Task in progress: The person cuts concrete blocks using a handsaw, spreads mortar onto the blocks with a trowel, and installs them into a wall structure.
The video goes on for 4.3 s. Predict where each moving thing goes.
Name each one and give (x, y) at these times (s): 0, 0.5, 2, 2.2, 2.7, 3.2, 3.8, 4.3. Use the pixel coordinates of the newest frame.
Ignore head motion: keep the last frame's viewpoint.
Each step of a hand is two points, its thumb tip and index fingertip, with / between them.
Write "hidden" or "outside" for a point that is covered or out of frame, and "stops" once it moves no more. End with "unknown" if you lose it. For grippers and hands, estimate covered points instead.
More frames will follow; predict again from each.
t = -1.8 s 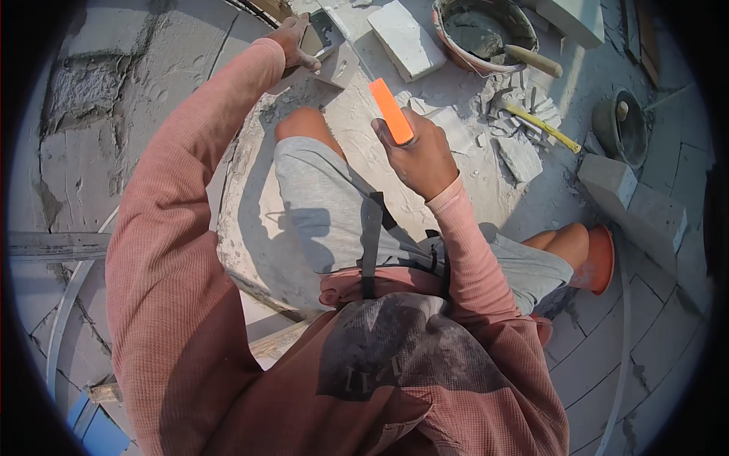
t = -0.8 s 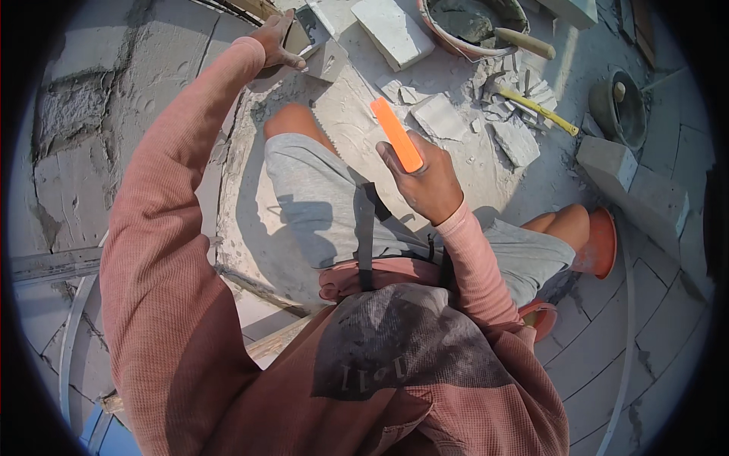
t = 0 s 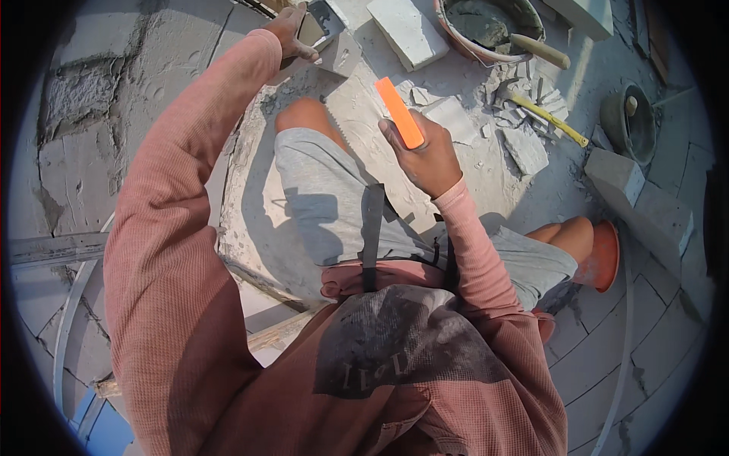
handsaw with orange handle: (371, 71) (347, 67) (357, 67) (367, 124) (379, 138) (373, 135) (362, 85) (361, 71)
small white concrete block: (320, 26) (296, 27) (304, 25) (286, 35) (289, 36) (296, 35) (303, 32) (303, 29)
left hand: (278, 56)/(270, 4) (293, 55)/outside (291, 61)/(284, 1) (282, 61)/(276, 1) (280, 64)/(275, 6) (283, 63)/(279, 3) (286, 59)/(281, 2) (288, 60)/(287, 2)
right hand: (367, 138)/(386, 143) (372, 141)/(387, 145) (373, 135)/(385, 136) (392, 205)/(398, 197) (404, 218)/(407, 207) (396, 207)/(399, 198) (383, 159)/(392, 158) (377, 137)/(390, 142)

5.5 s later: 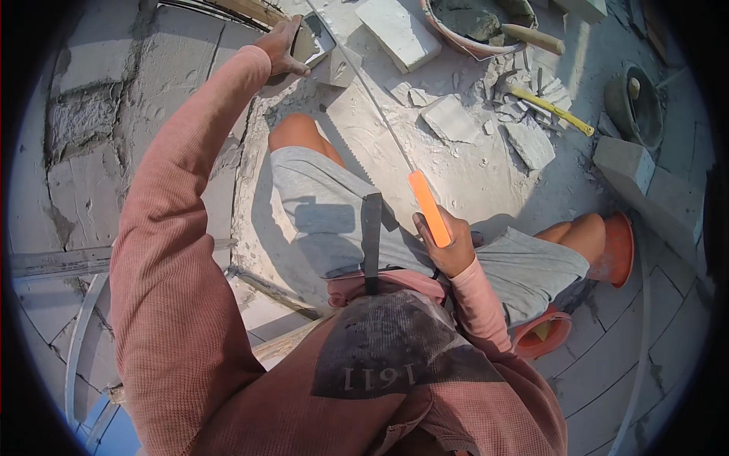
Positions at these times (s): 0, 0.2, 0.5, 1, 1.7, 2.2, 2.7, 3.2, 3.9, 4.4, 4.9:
handsaw with orange handle: (391, 131) (371, 75) (385, 75) (381, 106) (356, 55) (350, 52) (364, 39) (380, 101) (353, 46) (417, 96) (417, 113)
small white concrete block: (311, 42) (319, 39) (316, 42) (311, 45) (316, 44) (312, 44) (328, 42) (317, 48) (321, 47) (324, 35) (332, 74)
left hand: (304, 73)/(299, 14) (308, 59)/(303, 4) (309, 69)/(299, 11) (308, 71)/(295, 13) (317, 64)/(305, 10) (317, 69)/(305, 13) (313, 71)/(304, 13) (310, 73)/(302, 15) (315, 71)/(310, 12) (318, 64)/(301, 12) (323, 33)/(338, 53)
right hand: (411, 205)/(414, 186) (391, 142)/(398, 138) (415, 118)/(419, 139) (398, 167)/(406, 163) (380, 116)/(392, 117) (375, 114)/(387, 113) (369, 72)/(382, 71) (399, 158)/(407, 155) (367, 97)/(377, 97) (436, 173)/(448, 170) (351, 115)/(369, 69)

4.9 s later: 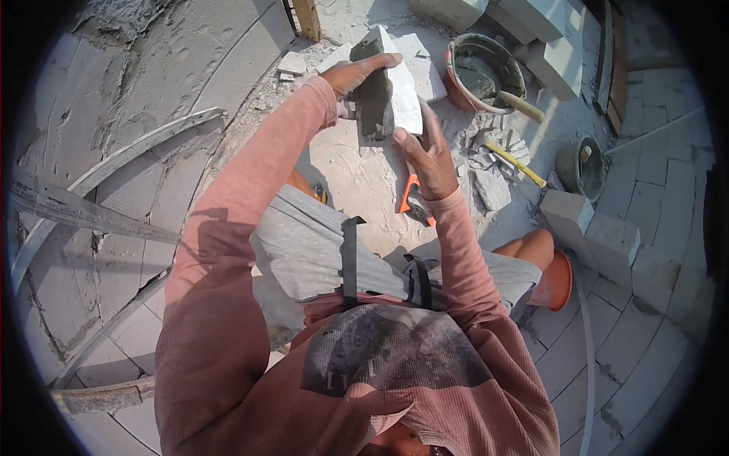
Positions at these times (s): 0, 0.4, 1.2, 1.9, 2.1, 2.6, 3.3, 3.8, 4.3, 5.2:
small white concrete block: (385, 89) (412, 77) (364, 97) (394, 82) (399, 75) (431, 59) (403, 68) (416, 106) (395, 81) (189, 29)
trowel with wooden handle: (498, 96) (498, 96) (491, 87) (497, 99) (502, 102) (503, 101) (494, 121) (465, 102) (446, 137) (495, 93)
left hand: (398, 53)/(385, 74) (338, 48)/(379, 65) (330, 69)/(351, 62) (360, 47)/(386, 52) (363, 44)/(396, 50) (390, 48)/(430, 54) (371, 42)/(409, 45) (398, 61)/(413, 62) (373, 65)/(408, 66) unknown
right hand: (404, 128)/(412, 96) (465, 128)/(432, 98) (510, 95)/(513, 89) (508, 97)/(512, 105) (518, 107)/(519, 114) (513, 136)/(516, 123) (497, 168)/(501, 151) (478, 148)/(487, 125) (468, 173)/(475, 145) outside

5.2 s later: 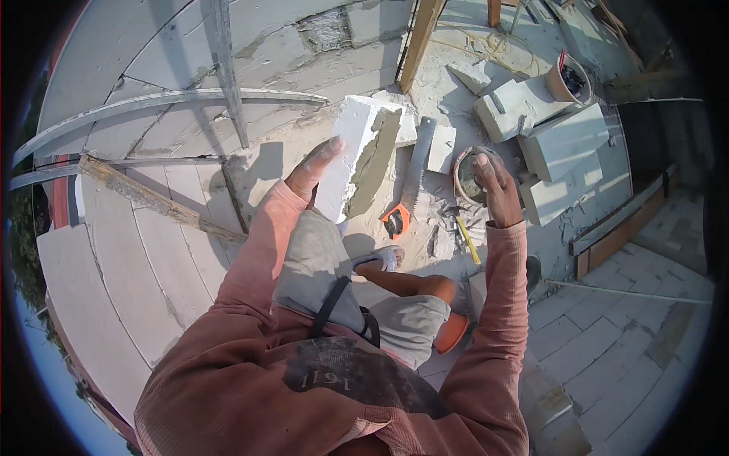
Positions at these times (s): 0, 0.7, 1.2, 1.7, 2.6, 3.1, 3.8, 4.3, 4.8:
small white concrete block: (359, 157) hidden hidden hidden (44, 134) (66, 137) (61, 140) (68, 136) (67, 136)

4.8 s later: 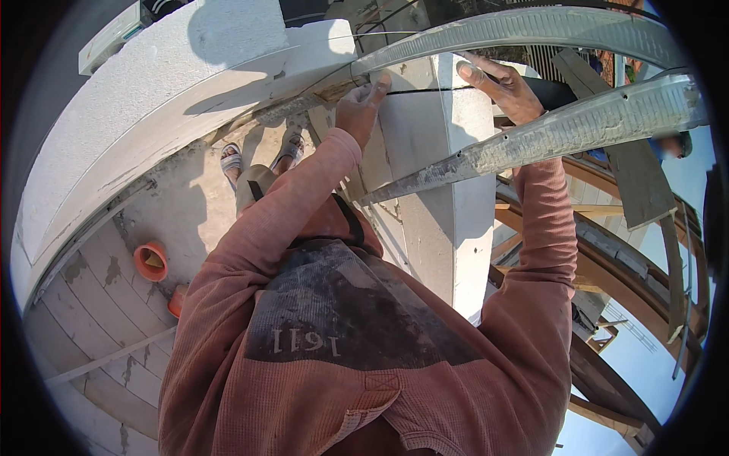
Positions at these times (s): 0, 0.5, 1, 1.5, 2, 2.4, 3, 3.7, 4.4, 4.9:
small white concrete block: (424, 73) (421, 70) (420, 67) (417, 61) (416, 61) (416, 61) (400, 44) (415, 52) (418, 69) (418, 69)
left hand: (387, 81)/(377, 90) (359, 82)/(367, 81) (373, 89)/(373, 82) (361, 89)/(367, 79) (370, 80)/(372, 72) (377, 81)/(373, 80) (350, 74)/(358, 77) (358, 82)/(365, 81) (358, 102)/(362, 99) (210, 198)/(212, 186)
right hand: (464, 69)/(457, 54) (469, 88)/(462, 55) (467, 59)/(448, 56) (457, 52)/(445, 42) (457, 59)/(444, 42) (450, 63)/(441, 47) (434, 54)/(432, 46) (442, 62)/(434, 51) (538, 89)/(531, 68) (301, 310)/(290, 312)

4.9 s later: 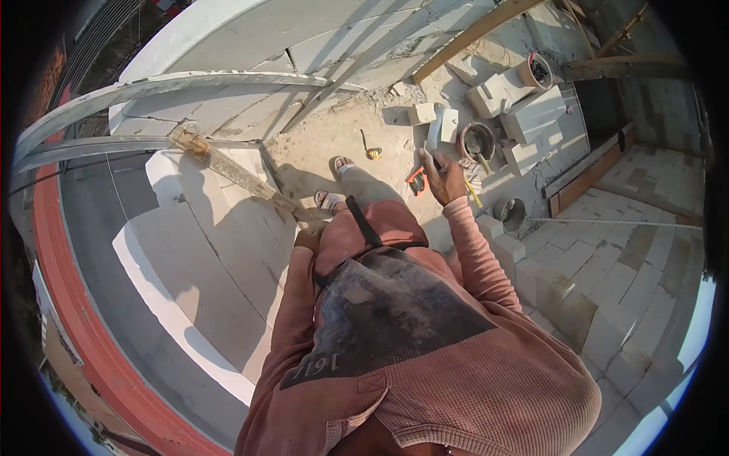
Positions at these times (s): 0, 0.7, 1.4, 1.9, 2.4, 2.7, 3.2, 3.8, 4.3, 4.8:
trowel with wooden handle: (480, 156) (480, 156) (497, 156) (513, 165) (496, 161) (494, 159) (508, 154) outside (175, 17) (180, 12)
left hand: (326, 228)/(320, 224) (341, 266)/(337, 276) (395, 290)/(385, 299) (405, 318)/(395, 328) (408, 316)/(397, 325) (405, 323)/(395, 332) (400, 309)/(388, 314) (363, 265)/(356, 269) (401, 255)/(389, 257) (383, 222)/(381, 227)
right hand: (422, 150)/(428, 163) (486, 186)/(491, 184) (503, 168)/(506, 160) (527, 176)/(523, 169) (489, 169)/(489, 174) (487, 168)/(493, 171) (507, 176)/(514, 167) (434, 4)/outside outside outside

